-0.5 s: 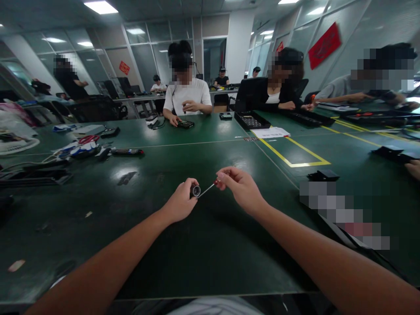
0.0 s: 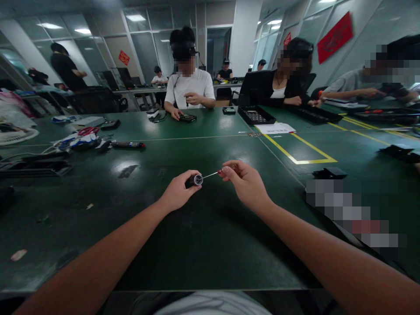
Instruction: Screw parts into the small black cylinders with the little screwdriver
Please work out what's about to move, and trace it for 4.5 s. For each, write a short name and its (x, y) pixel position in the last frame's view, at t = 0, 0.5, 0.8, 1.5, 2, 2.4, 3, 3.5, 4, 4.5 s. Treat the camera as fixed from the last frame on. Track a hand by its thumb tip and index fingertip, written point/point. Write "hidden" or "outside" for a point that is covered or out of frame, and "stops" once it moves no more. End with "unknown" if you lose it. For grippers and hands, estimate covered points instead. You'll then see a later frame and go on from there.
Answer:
right hand: (223, 168)/(221, 166) (221, 170)/(220, 167) (222, 171)/(220, 168) (222, 176)/(215, 170) (220, 177)/(213, 167) (222, 171)/(215, 172) (223, 170)/(215, 170) (227, 163)/(224, 169) (231, 161)/(228, 167) (227, 164)/(225, 168)

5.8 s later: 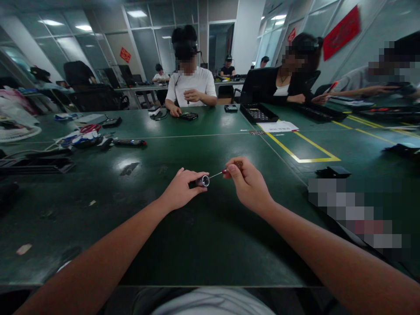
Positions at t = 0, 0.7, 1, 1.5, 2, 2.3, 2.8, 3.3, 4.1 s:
small black cylinder with silver rim: (201, 181) (201, 183) (199, 181) (198, 180) (199, 182) (197, 177) (198, 180) (199, 182) (188, 168)
left hand: (204, 189)/(209, 174) (204, 190)/(209, 175) (203, 188)/(207, 174) (202, 187)/(206, 173) (203, 189)/(208, 175) (200, 183)/(204, 170) (202, 187)/(206, 173) (202, 189)/(207, 175) (192, 172)/(194, 163)
right hand: (229, 165)/(226, 167) (231, 165)/(223, 167) (230, 168)/(224, 166) (227, 168)/(225, 169) (230, 162)/(225, 167) (236, 156)/(232, 165) (233, 160)/(228, 164) (228, 166)/(225, 168) (236, 160)/(231, 162)

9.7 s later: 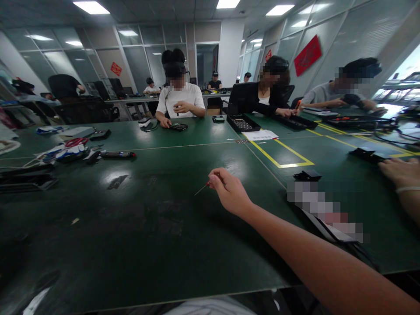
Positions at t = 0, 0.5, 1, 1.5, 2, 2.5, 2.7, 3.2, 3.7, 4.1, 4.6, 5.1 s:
small red-handled screwdriver: (207, 185) (207, 185) (206, 179) (210, 181) (208, 179) (210, 176) (208, 179) stops
small black cylinder with silver rim: hidden hidden (69, 193) (186, 183) (187, 188) (186, 183) (187, 184) (188, 185) (188, 187) stops
right hand: (211, 176)/(209, 179) (210, 177)/(207, 180) (209, 179)/(206, 178) (205, 183)/(205, 180) (210, 177)/(210, 174) (214, 173)/(213, 173) (211, 175)/(210, 174) (211, 176)/(210, 175) (213, 175)/(208, 176) (213, 174)/(207, 178) (213, 177)/(209, 178) (214, 173)/(209, 178)

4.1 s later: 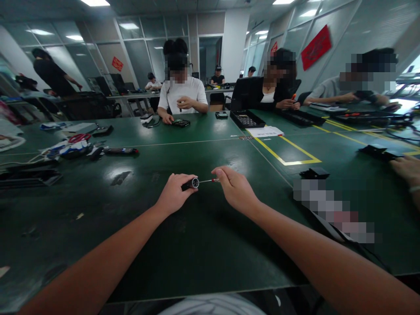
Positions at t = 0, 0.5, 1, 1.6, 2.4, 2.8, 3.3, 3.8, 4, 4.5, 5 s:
small red-handled screwdriver: (213, 180) (213, 181) (212, 178) (212, 175) (214, 169) (211, 174) (209, 177) (212, 178) (212, 176) (216, 173) (211, 176)
right hand: (217, 171)/(211, 174) (217, 173)/(212, 175) (218, 169)/(212, 175) (217, 170)/(213, 171) (216, 165)/(215, 167) (216, 170)/(211, 169) (213, 173)/(208, 172) (216, 169)/(211, 174) (215, 171)/(214, 169) (222, 162)/(220, 170) (214, 171)/(213, 174)

